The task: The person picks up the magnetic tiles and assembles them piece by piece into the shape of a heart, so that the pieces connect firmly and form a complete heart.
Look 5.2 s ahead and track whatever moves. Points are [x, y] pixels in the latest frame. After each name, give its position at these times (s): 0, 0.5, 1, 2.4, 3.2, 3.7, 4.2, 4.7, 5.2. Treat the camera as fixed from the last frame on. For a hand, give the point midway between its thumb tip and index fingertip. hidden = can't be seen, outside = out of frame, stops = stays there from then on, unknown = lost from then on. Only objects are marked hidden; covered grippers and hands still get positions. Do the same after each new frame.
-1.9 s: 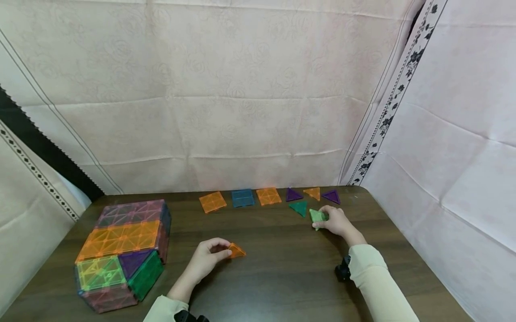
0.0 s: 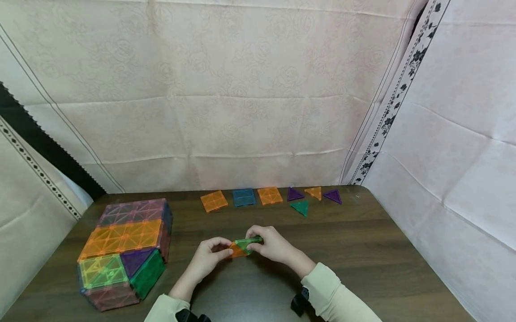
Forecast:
dark green triangle tile: [302, 207] [302, 207] [302, 207] [301, 205] [298, 213] [286, 223] [267, 246] [260, 251] [261, 250]
right hand: [245, 246] [244, 248] [244, 247] [300, 202] [296, 210] [287, 224] [270, 247] [264, 253] [266, 246]

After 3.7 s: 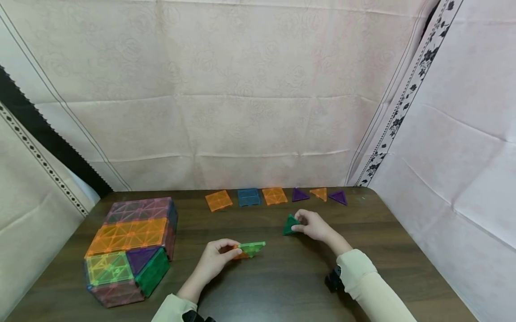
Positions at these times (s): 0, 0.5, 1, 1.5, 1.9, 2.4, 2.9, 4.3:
dark green triangle tile: [291, 224] [272, 247] [264, 252] stops
purple triangle tile: [339, 197] [339, 197] [339, 197] [339, 197] [339, 197] [339, 197] [336, 198] [325, 214]
right hand: [292, 225] [274, 248] [269, 254] [270, 247] [299, 213] [328, 200] [331, 202] [321, 216]

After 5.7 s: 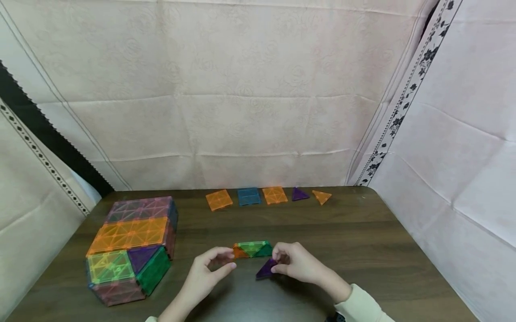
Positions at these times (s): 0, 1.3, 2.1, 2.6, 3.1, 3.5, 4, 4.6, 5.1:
purple triangle tile: [267, 270] [237, 270] [240, 274] stops
orange triangle tile: [322, 197] [322, 197] [322, 197] [322, 197] [320, 197] [320, 203] [320, 204] [320, 207] [312, 212]
left hand: [233, 258] [235, 272] stops

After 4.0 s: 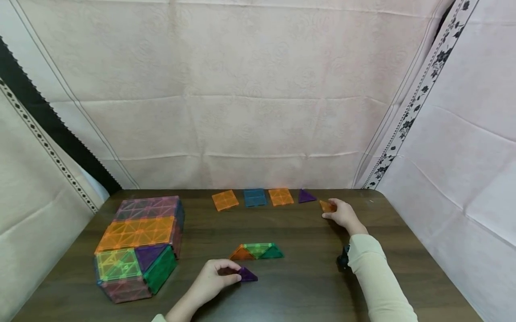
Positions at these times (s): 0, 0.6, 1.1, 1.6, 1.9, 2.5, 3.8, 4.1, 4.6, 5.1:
orange triangle tile: [327, 207] [328, 210] [320, 215] [294, 241] [273, 260] [258, 269] stops
right hand: [324, 207] [322, 209] [313, 214] [284, 244] [266, 264] [253, 274] [263, 246] [285, 207] [296, 199] [297, 203]

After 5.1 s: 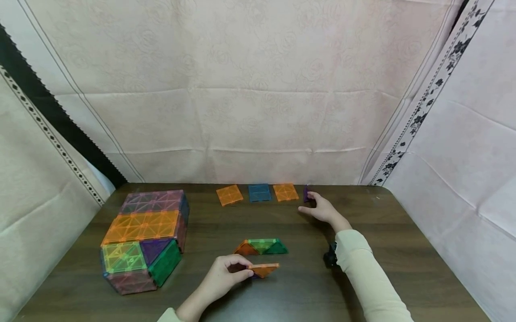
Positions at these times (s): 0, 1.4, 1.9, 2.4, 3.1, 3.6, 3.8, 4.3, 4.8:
purple triangle tile: [253, 275] [253, 275] [254, 275] [253, 276] [253, 276] [253, 277] [244, 272] stops
purple triangle tile: [307, 195] [310, 206] [312, 211] [305, 247] [279, 274] stops
right hand: [302, 200] [304, 206] [308, 207] [302, 242] [281, 275] [277, 276] [275, 275] [285, 214] [281, 196]

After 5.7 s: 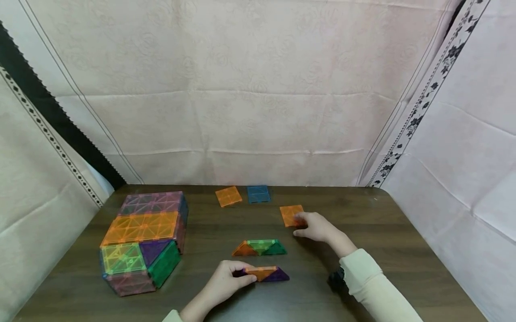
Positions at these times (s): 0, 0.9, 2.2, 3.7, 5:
purple triangle tile: [241, 273] [241, 272] [241, 274] [248, 281] [248, 286]
orange triangle tile: [261, 273] [262, 272] [261, 275] [268, 286] [265, 284]
purple triangle tile: [277, 276] [278, 276] [278, 277] hidden [285, 288]
orange square tile: [293, 216] [297, 218] [283, 218] [272, 263] [269, 260]
left hand: [257, 276] [257, 275] [257, 277] [266, 287] [251, 241]
right hand: [291, 222] [293, 217] [278, 220] [265, 266] [263, 262]

